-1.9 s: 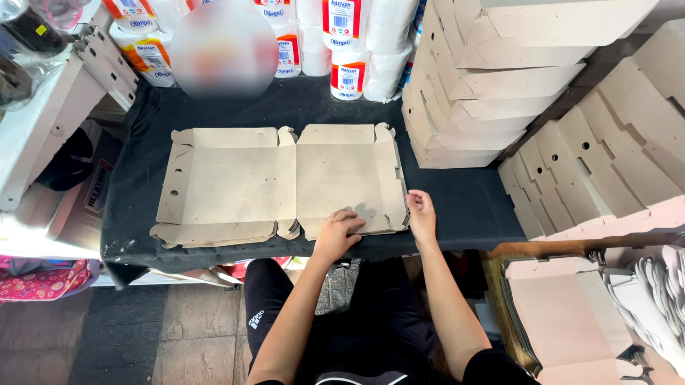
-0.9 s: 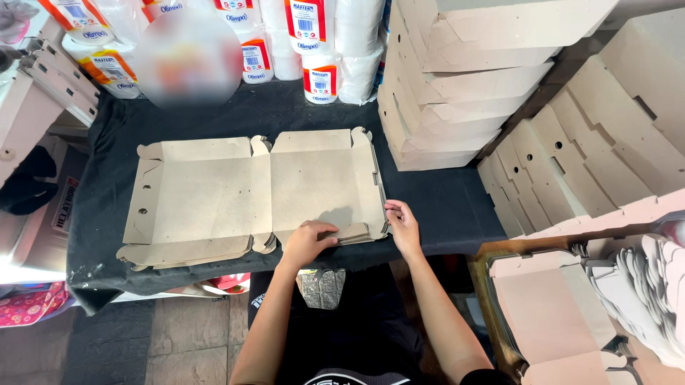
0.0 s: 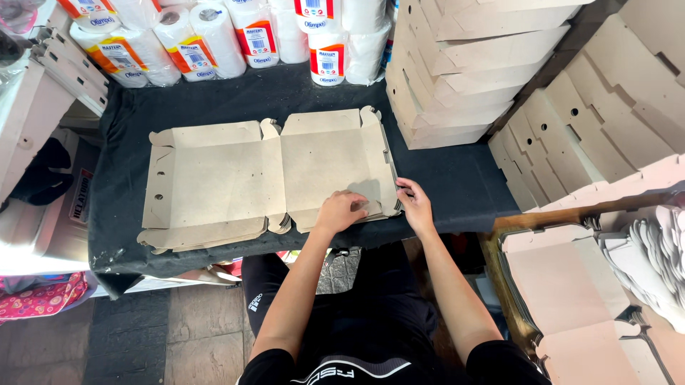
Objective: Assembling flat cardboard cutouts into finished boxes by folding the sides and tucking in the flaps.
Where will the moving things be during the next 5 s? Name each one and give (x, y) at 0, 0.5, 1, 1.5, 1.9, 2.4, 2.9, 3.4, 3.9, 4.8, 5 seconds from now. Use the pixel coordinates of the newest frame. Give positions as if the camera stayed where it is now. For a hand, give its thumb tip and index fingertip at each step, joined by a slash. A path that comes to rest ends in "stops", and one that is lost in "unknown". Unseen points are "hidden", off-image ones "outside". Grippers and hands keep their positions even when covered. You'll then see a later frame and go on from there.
left hand: (365, 213)/(365, 200) (363, 203)/(364, 202) (356, 187)/(359, 185) (353, 185)/(359, 182) (359, 214)/(361, 199) (375, 210)/(373, 190) (381, 203)/(381, 193) (384, 207)/(380, 196) (385, 205)/(375, 196) (388, 194)/(384, 195) (390, 194)/(387, 195)
right hand: (398, 192)/(397, 178) (400, 192)/(398, 179) (401, 187)/(398, 177) (381, 180)/(385, 163) (392, 185)/(395, 166) (394, 180)/(393, 162) (390, 181)/(388, 165) (388, 183)/(385, 168) (388, 184)/(385, 169) (391, 198)/(388, 181) (389, 205)/(384, 175)

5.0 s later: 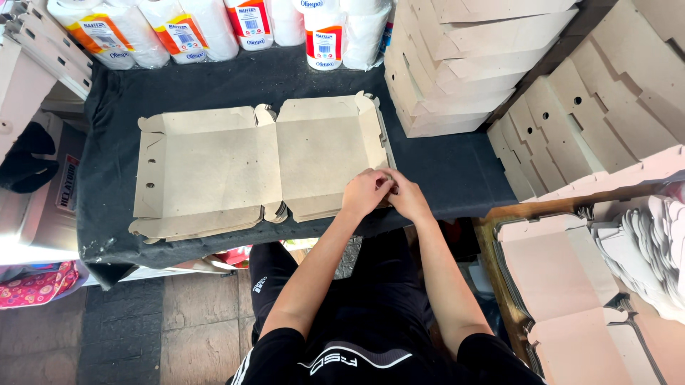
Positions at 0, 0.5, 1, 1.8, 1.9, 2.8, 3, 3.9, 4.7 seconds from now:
brown cardboard pizza box cutout: (268, 164) (268, 163) (268, 163) (269, 163) (269, 163) (269, 161) (269, 162) (271, 173) (273, 192)
left hand: (388, 183)/(385, 184) (365, 192)/(365, 182) (362, 184)/(365, 181) (353, 209)/(358, 194) (353, 210)/(357, 194) (353, 211)/(355, 180) (348, 189)/(351, 180) (352, 186)/(355, 181) (354, 234)/(358, 234)
right hand: (386, 194)/(382, 164) (383, 184)/(386, 176) (385, 183)/(390, 162) (389, 182)/(390, 175) (386, 183)/(392, 169) (394, 162)/(388, 158) (396, 157)/(390, 149) (362, 173)/(382, 142) (383, 150)/(387, 129)

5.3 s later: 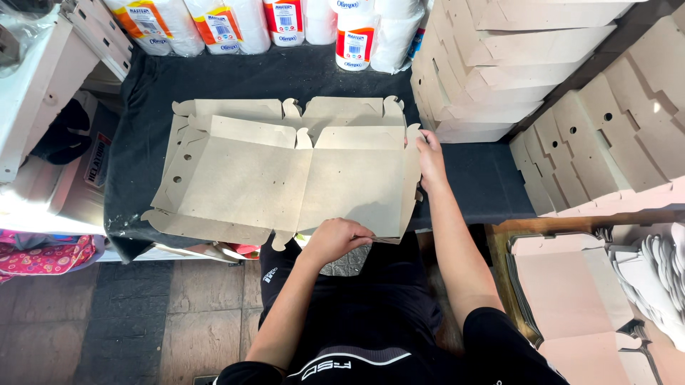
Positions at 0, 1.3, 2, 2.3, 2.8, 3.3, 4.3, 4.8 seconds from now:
brown cardboard pizza box cutout: (294, 188) (296, 180) (307, 161) (318, 161) (323, 155) (318, 155) stops
left hand: (370, 240)/(373, 241) (329, 241)/(334, 232) (339, 190)/(337, 186) (354, 172)/(351, 169) (348, 218)/(345, 176) (307, 196)/(304, 185) (328, 195)/(333, 171) (331, 196)/(333, 176)
right hand: (417, 138)/(413, 131) (400, 135)/(400, 136) (414, 151)/(404, 142) (346, 190)/(365, 155) (353, 175)/(380, 147) (347, 172)/(371, 151) (339, 174)/(357, 155) (343, 175)/(357, 159)

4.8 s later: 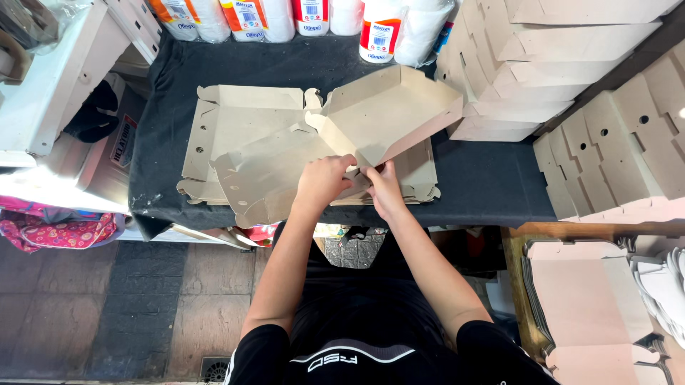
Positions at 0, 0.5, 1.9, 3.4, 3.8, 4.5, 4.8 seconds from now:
brown cardboard pizza box cutout: (334, 143) (338, 148) (357, 139) stops
left hand: (348, 187)/(351, 168) (332, 185)/(333, 180) (355, 185)/(358, 177) (362, 189)/(355, 172) (365, 194)/(359, 180) (314, 134)/(305, 117) (297, 93)/(276, 66)
right hand: (361, 167)/(376, 152) (376, 169)/(384, 156) (394, 185)/(385, 179) (377, 172)/(375, 168) (376, 171)/(368, 169) (380, 181)/(379, 178) (386, 186)/(385, 184)

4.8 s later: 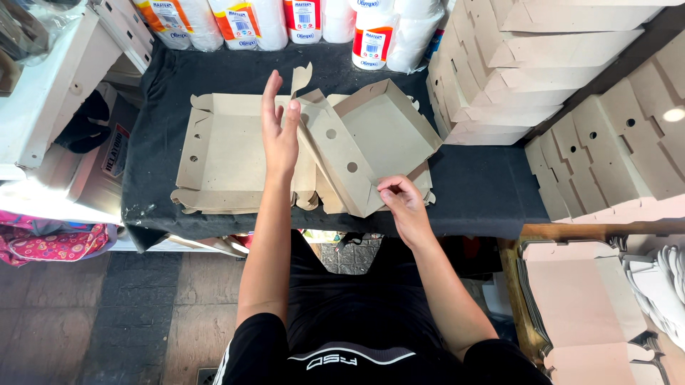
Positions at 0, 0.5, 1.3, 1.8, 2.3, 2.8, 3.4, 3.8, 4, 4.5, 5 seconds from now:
brown cardboard pizza box cutout: (356, 145) (359, 147) (357, 149) (344, 158) (347, 168) (358, 174) (354, 180) (351, 179) (354, 177) (359, 175) (359, 173)
left hand: (294, 100)/(272, 73) (306, 90)/(297, 65) (307, 116)/(325, 95) (323, 124)/(278, 95) (287, 155)/(261, 117) (285, 182)/(261, 140) (263, 216)/(242, 175) (270, 213)/(249, 178) (284, 217)/(265, 183) (300, 225)/(301, 194) (314, 225)/(313, 192)
right hand: (383, 190)/(382, 188) (382, 197)/(382, 196) (385, 197)/(384, 196) (357, 223)/(358, 212) (347, 209)/(338, 189) (367, 115)/(374, 87) (375, 105)/(366, 94) (371, 127)/(357, 123) (374, 124)/(356, 124) (370, 132)/(359, 125) (364, 133)/(357, 126)

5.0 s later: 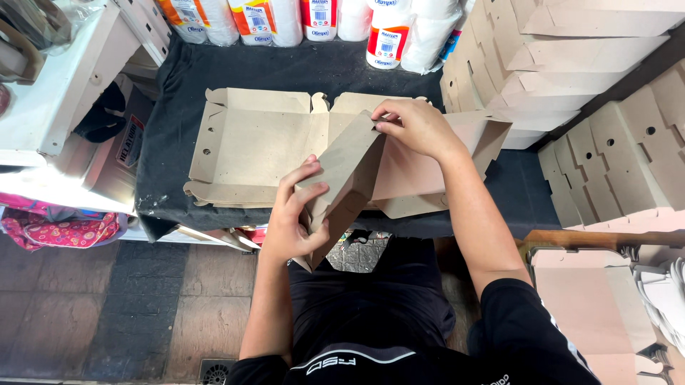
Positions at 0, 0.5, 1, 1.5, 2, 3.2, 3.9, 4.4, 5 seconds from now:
brown cardboard pizza box cutout: (375, 169) (374, 167) (371, 162) (368, 158) (386, 149) (388, 143) (382, 148) (416, 167) (499, 195)
left hand: (328, 220)/(329, 186) (313, 193)/(286, 145) (318, 207)/(260, 148) (300, 217)/(280, 173) (345, 205)/(321, 160) (387, 178)/(368, 143) (408, 201)/(361, 158) (384, 193)/(354, 168) (461, 196)/(442, 182)
right hand: (380, 130)/(373, 122) (418, 108)/(414, 95) (489, 132)/(499, 126) (472, 155)/(476, 146) (450, 184)/(472, 146) (395, 205)/(416, 160) (380, 228)/(405, 175) (448, 213)/(468, 188) (554, 229)/(566, 224)

